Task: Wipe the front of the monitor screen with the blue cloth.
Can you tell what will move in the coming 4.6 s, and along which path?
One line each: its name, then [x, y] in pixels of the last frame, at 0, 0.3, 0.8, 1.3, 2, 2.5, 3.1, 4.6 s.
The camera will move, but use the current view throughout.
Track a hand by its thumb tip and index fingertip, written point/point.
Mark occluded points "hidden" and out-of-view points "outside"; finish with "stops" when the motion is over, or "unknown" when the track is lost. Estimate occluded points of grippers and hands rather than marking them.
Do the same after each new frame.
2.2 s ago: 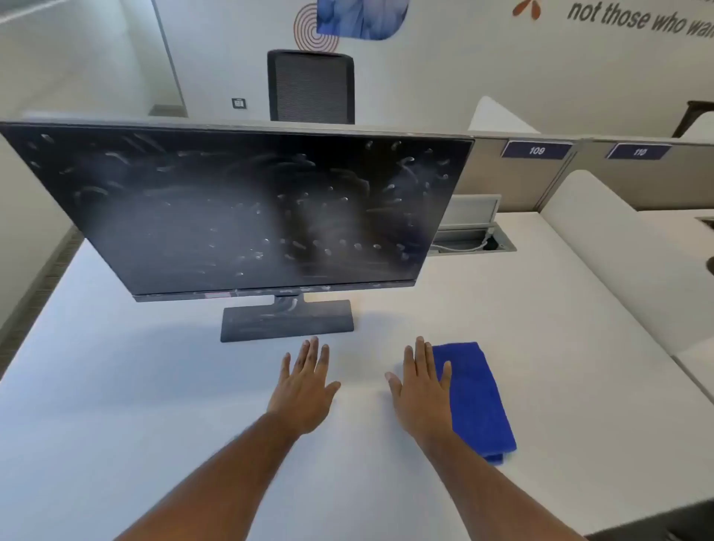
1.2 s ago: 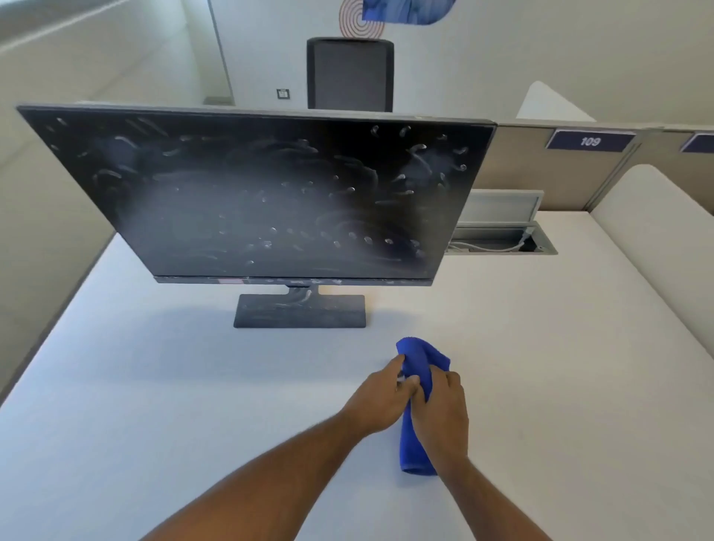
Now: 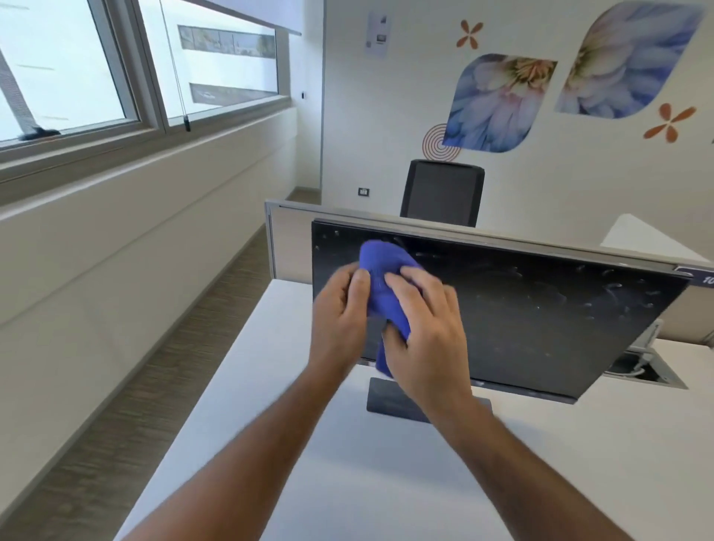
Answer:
blue cloth: [387, 292] [378, 217] [329, 218] [432, 240] [469, 239] [614, 270] [609, 266] [665, 387]
left hand: [359, 274]/[376, 274] [308, 241]/[296, 207] [309, 247]/[321, 215] [326, 250]/[334, 212] [393, 261]/[401, 219] [395, 261]/[399, 220] [385, 259]/[399, 222] [453, 276]/[457, 226]
right hand: [399, 316]/[396, 276] [397, 251]/[388, 213] [327, 235]/[314, 207] [460, 267]/[441, 234] [463, 274]/[450, 228] [603, 297]/[598, 256] [609, 297]/[593, 255] [667, 374]/[651, 353]

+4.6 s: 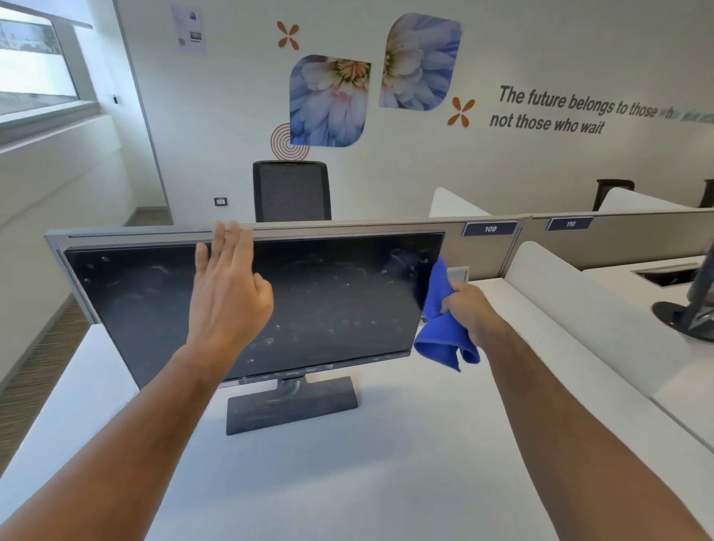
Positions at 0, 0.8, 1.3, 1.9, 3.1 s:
blue cloth: [442, 323] [429, 314] [421, 341] [418, 350] [356, 390]
left hand: [253, 276]/[243, 226] [320, 267]/[329, 231] [317, 269]/[327, 227] stops
right hand: [448, 311]/[437, 298] [439, 309]/[430, 285] [430, 322]/[421, 312] [424, 343]/[416, 330] [359, 381]/[354, 371]

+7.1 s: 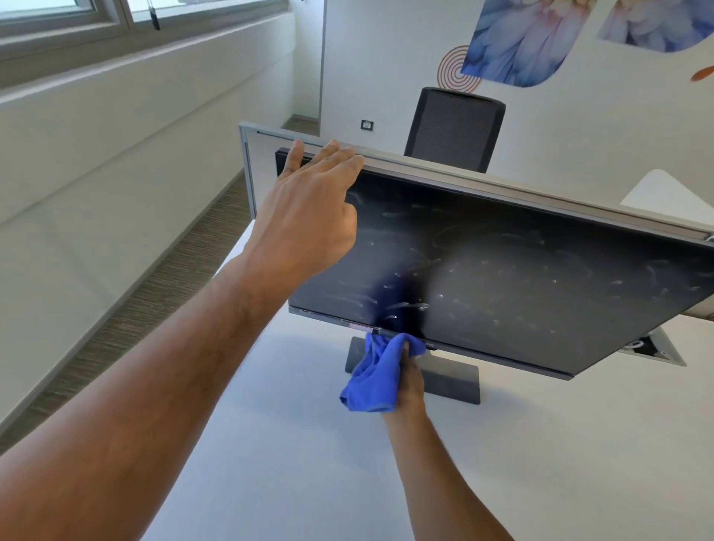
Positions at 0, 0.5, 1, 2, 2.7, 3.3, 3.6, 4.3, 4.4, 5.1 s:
blue cloth: hidden [300, 346] [315, 352] [260, 380] [265, 367] [278, 122] [274, 260] [299, 335] [314, 355] [340, 387]
left hand: [334, 201]/[356, 157] [335, 204]/[357, 160] [334, 199]/[357, 152] [256, 232]/[274, 180] [251, 334]/[252, 336] [288, 170]/[292, 190] [284, 302]/[288, 314] [289, 334]/[299, 329] [294, 344]/[303, 336] [314, 375]/[326, 365]

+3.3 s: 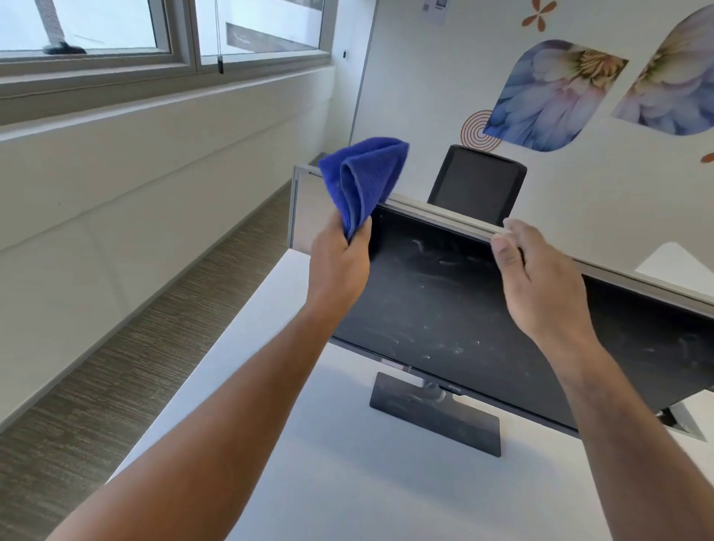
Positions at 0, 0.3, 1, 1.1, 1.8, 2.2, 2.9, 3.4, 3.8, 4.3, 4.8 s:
blue cloth: [363, 178] [322, 291] [333, 365] [345, 385] [376, 420] [402, 413] [408, 239] [407, 284] [440, 265] [421, 302] [411, 244]
left hand: [363, 218]/[365, 234] [326, 331]/[328, 343] [324, 362]/[334, 359] [328, 373]/[337, 365] [352, 405]/[363, 397] [362, 380]/[366, 378] [359, 167]/[386, 193] [340, 151]/[383, 189] [335, 147]/[386, 184] [348, 162]/[384, 189] [347, 163]/[391, 189]
right hand: [501, 235]/[504, 224] [494, 243]/[492, 234] [491, 245]/[494, 235] [490, 247]/[493, 235] [429, 374]/[448, 360] [419, 384]/[418, 372] [386, 261]/[386, 223] [365, 306]/[365, 266] [392, 277]/[401, 238] [405, 322]/[387, 288] [376, 259]/[366, 223]

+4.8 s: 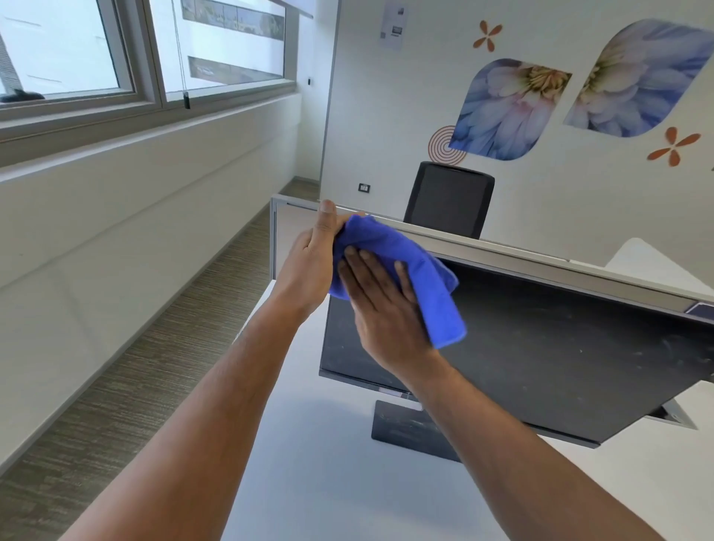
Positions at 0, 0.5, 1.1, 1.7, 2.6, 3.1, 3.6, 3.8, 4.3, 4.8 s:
blue cloth: [399, 273] [457, 335] [381, 329] [443, 334] [443, 392] [362, 377] [442, 397] [454, 403] [360, 374] [472, 413]
left hand: [330, 203]/[375, 223] [338, 256]/[369, 233] [332, 255]/[363, 233] [335, 257]/[366, 234] [334, 259]/[365, 235] [332, 261]/[363, 237] [333, 258]/[364, 235] stops
right hand: [366, 291]/[352, 256] [433, 349]/[421, 315] [356, 348]/[332, 320] [420, 347]/[392, 318] [426, 409]/[406, 387] [340, 389]/[328, 376] [417, 408]/[398, 392] [428, 416]/[410, 391] [337, 390]/[325, 379] [455, 441]/[431, 401]

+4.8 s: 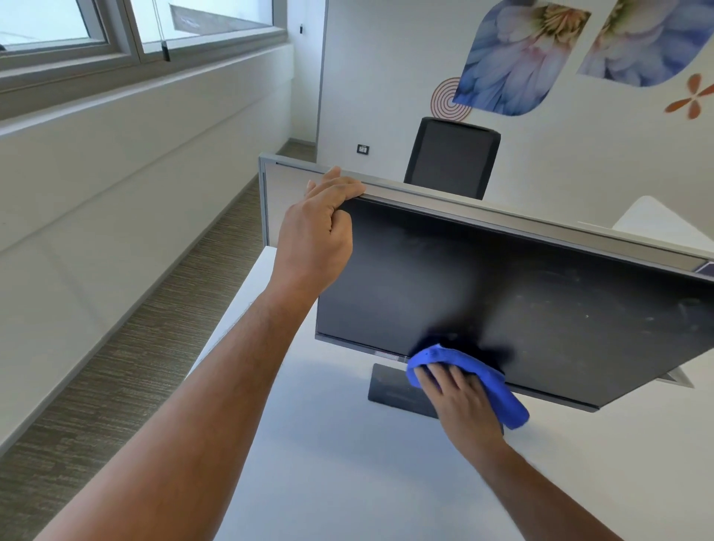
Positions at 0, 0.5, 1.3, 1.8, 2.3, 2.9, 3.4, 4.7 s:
blue cloth: [469, 376] [404, 354] [516, 302] [545, 284] [488, 322] [575, 337] [638, 293] [557, 361]
left hand: [324, 218]/[358, 192] [327, 219]/[359, 188] [367, 217]/[390, 192] [375, 217]/[392, 192] [400, 223]/[411, 197] [416, 242]/[431, 208] [408, 244]/[432, 206] [406, 250]/[432, 211]
right hand: [451, 404]/[428, 366] [395, 363]/[379, 333] [456, 311]/[468, 276] [498, 287]/[528, 251] [475, 312]/[500, 282] [613, 331]/[648, 344] [691, 279]/outside [605, 351]/[626, 367]

